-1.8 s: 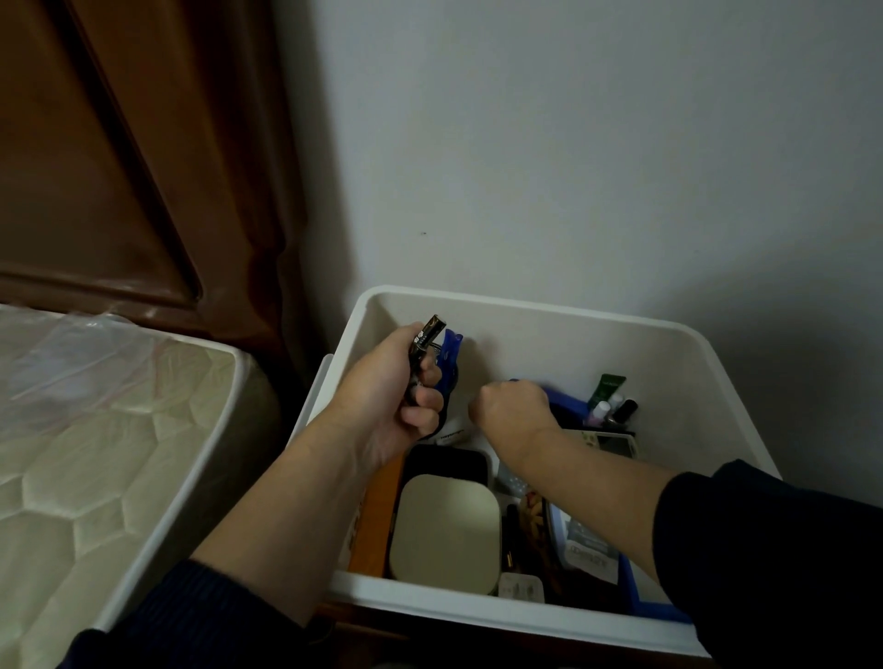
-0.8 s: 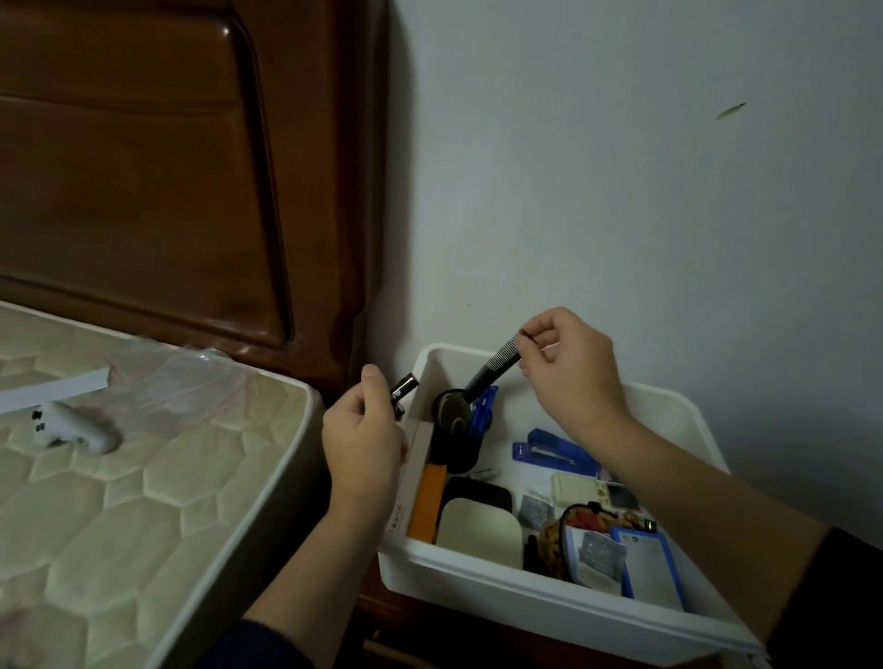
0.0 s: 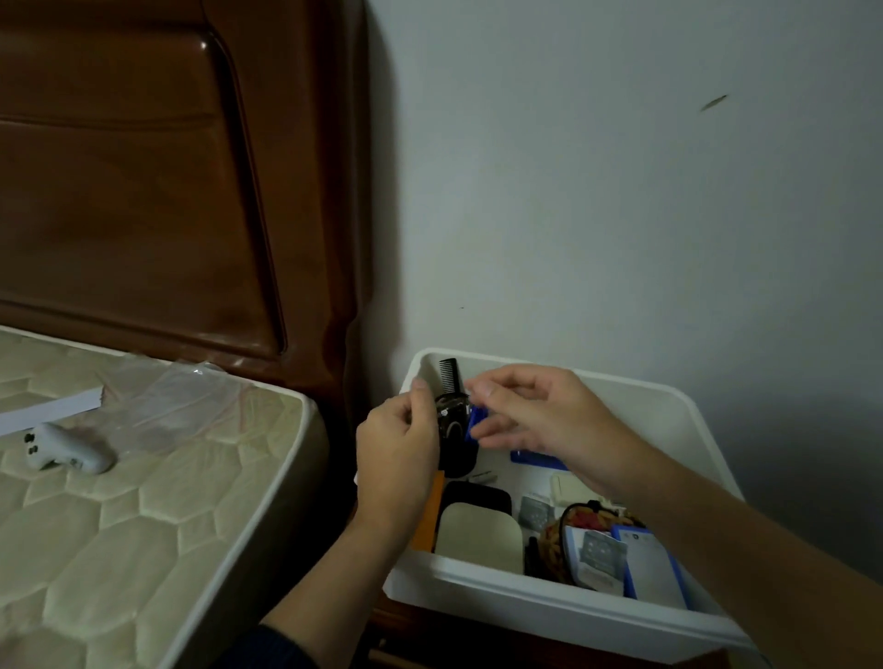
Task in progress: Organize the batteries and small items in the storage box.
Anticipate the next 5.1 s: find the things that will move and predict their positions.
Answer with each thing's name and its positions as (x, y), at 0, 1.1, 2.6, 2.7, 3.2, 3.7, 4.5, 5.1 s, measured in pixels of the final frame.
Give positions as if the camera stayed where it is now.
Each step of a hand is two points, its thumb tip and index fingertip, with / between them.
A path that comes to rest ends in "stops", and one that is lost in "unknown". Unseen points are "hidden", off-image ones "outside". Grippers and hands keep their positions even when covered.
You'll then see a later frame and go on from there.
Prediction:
handful of batteries: (450, 404) hidden (477, 473) (478, 474) (482, 478) (483, 460) hidden hidden
black and gold battery: hidden hidden hidden hidden hidden hidden (502, 456) (489, 469)
left hand: (422, 378)/(434, 443) (475, 462)/(460, 477) (490, 481)/(474, 503) (492, 472)/(477, 499) (499, 490)/(478, 494) (497, 472)/(490, 489) (482, 496)/(472, 479) (480, 497)/(478, 497)
right hand: (477, 385)/(468, 388) (504, 441)/(499, 425) (515, 453)/(511, 450) (506, 453)/(510, 447) (502, 447)/(505, 444) (496, 501)/(490, 458) (501, 458)/(507, 453) (509, 466)/(496, 464)

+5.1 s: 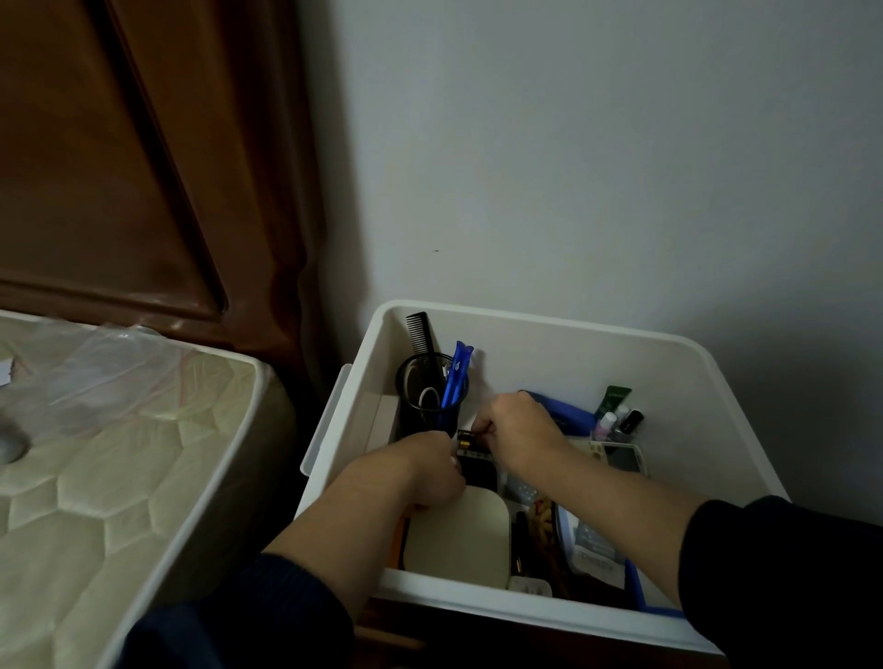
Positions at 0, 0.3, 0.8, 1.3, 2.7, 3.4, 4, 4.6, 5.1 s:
handful of batteries: hidden hidden (480, 451) hidden (463, 452) (462, 448) (461, 445) hidden hidden
white battery: hidden hidden hidden (517, 438) hidden hidden hidden (475, 427) (475, 427)
black and gold battery: hidden hidden hidden hidden hidden hidden hidden (483, 467) (485, 393)
left hand: (460, 472)/(458, 471) (459, 471)/(454, 474) (488, 474)/(486, 482) (475, 476)/(474, 487) (472, 482)/(466, 473) (456, 441)/(449, 452) (462, 457)/(457, 465) (472, 474)/(475, 462) (465, 476)/(461, 481)
right hand: (494, 434)/(479, 430) (493, 439)/(475, 433) (523, 443)/(497, 419) (513, 443)/(513, 434) (489, 475)/(469, 442) (496, 411)/(502, 405) (504, 412)/(493, 408) (480, 481)/(472, 461) (499, 394)/(498, 390)

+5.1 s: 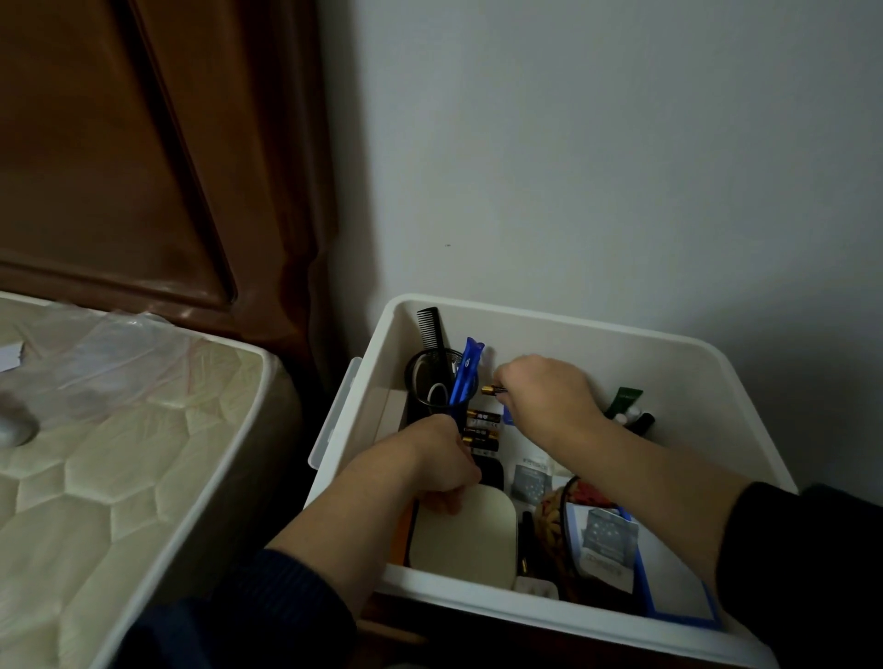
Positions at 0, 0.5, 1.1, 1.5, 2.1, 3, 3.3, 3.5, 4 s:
black and gold battery: (494, 390) (483, 399) (489, 408) stops
black and gold battery: hidden hidden hidden hidden hidden (527, 479) (514, 498) (513, 470) (511, 403)
left hand: (472, 474)/(468, 479) (467, 482)/(466, 481) (471, 491)/(481, 494) (474, 489)/(481, 489) (475, 488)/(480, 490) (531, 491)/(536, 472) (528, 493)/(512, 502) (495, 469)/(484, 488) (518, 412)/(515, 414)
right hand: (508, 391)/(507, 388) (511, 399)/(496, 386) (541, 520)/(531, 507) (518, 547)/(527, 505) (507, 558)/(519, 519) (529, 480)/(526, 465) (529, 493)/(523, 465) (542, 531)/(532, 522) (598, 372)/(586, 371)

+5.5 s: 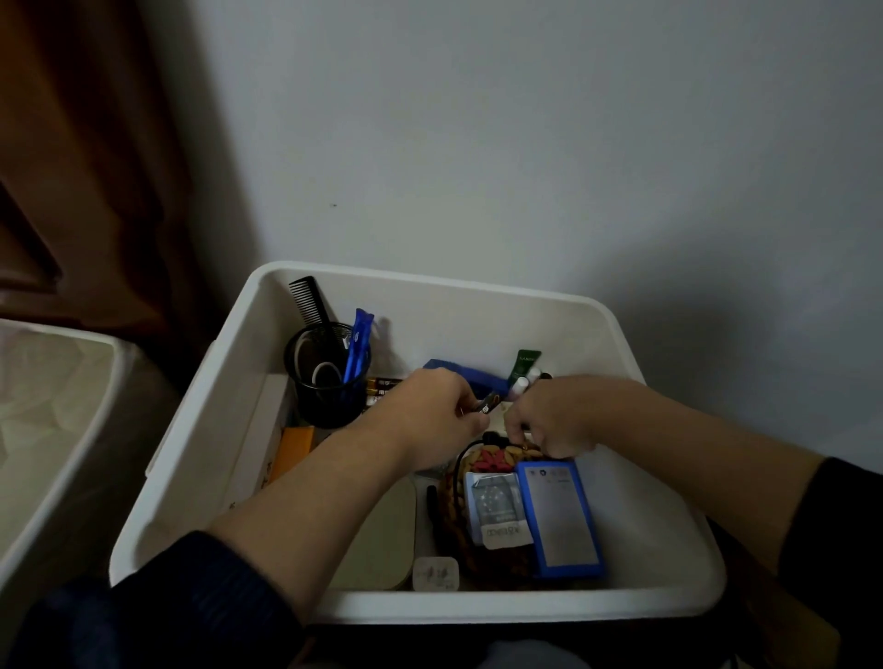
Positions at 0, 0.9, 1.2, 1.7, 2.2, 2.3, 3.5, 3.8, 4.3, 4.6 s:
black and gold battery: (488, 404) (483, 361) (461, 370) (456, 362) (376, 308) (363, 334) (360, 355) (344, 314) (345, 328) (340, 328)
black and gold battery: hidden (499, 370) (475, 374) (470, 366) (389, 308) (373, 335) (370, 357) (356, 314) (428, 404) (420, 415)
black and gold battery: (559, 452) (559, 452) (559, 452) (523, 418) (489, 386) (458, 386) (407, 414) stops
left hand: (489, 413)/(476, 423) (485, 380)/(490, 381) (463, 389)/(467, 388) (458, 378)/(462, 377) (378, 323)/(390, 317) (365, 352)/(378, 346) (366, 362)/(377, 353) (349, 331)/(357, 310) (351, 338)/(356, 322) (341, 334)/(345, 314)
right hand: (557, 439)/(517, 440) (499, 371)/(493, 361) (536, 414)/(544, 416) (549, 419)/(522, 395) (493, 385)/(496, 379) (463, 391)/(473, 398) (410, 344)/(405, 348) (370, 324)/(361, 316) (420, 391)/(441, 397) (439, 413)/(445, 408)

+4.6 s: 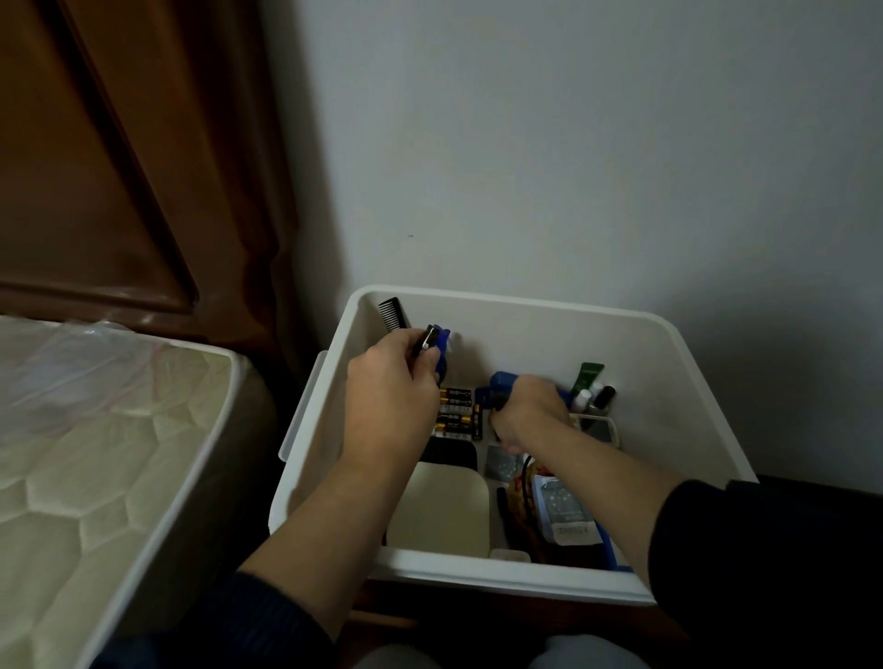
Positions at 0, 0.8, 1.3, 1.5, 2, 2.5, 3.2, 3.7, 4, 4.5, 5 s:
black and gold battery: (428, 339) (447, 365) (502, 367) (531, 388) (511, 414) (501, 424) (498, 421) (498, 420) (499, 420) (498, 420) hidden
left hand: (428, 344)/(431, 328) (450, 370)/(450, 356) (486, 401)/(493, 382) (489, 473)/(505, 455) (500, 489)/(508, 466) (497, 489)/(512, 463) (490, 489)/(485, 448) (492, 490)/(474, 430) (493, 492)/(456, 428) (492, 494)/(459, 430) (522, 449)/(519, 409)
right hand: (506, 421)/(512, 417) (503, 372)/(505, 380) (492, 359)/(493, 356) (523, 378)/(533, 367) (500, 405)/(515, 406) (504, 414)/(514, 401) (511, 423)/(508, 422) (511, 424)/(508, 427) (506, 426)/(502, 424) (508, 427)/(503, 422) (601, 371)/(594, 370)

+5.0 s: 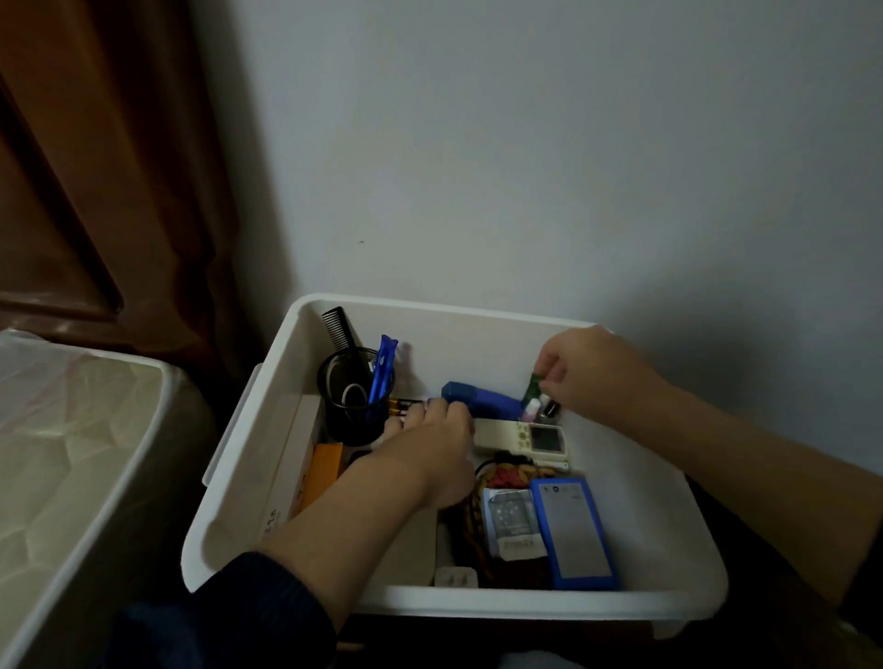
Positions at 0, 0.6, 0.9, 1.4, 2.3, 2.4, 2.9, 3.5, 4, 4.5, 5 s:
small white battery: hidden hidden hidden hidden hidden hidden (469, 420) (456, 426) (463, 437) (458, 433) hidden
left hand: (469, 463)/(468, 420) (459, 469)/(479, 444) (458, 471)/(487, 450) (451, 469)/(463, 452) (365, 424)/(340, 346) (371, 424)/(338, 338) (365, 420)/(300, 335) (363, 426)/(319, 349) (361, 423)/(324, 360) (361, 425)/(328, 367) (362, 426)/(328, 372)
right hand: (548, 382)/(540, 380) (555, 451)/(539, 447) (564, 453)/(537, 446) (559, 449)/(531, 440) (568, 445)/(546, 425) (573, 438)/(557, 422) (469, 430)/(478, 423) (463, 435)/(469, 424) (480, 426)/(474, 433) (481, 450)/(473, 444) (447, 495)/(450, 470)

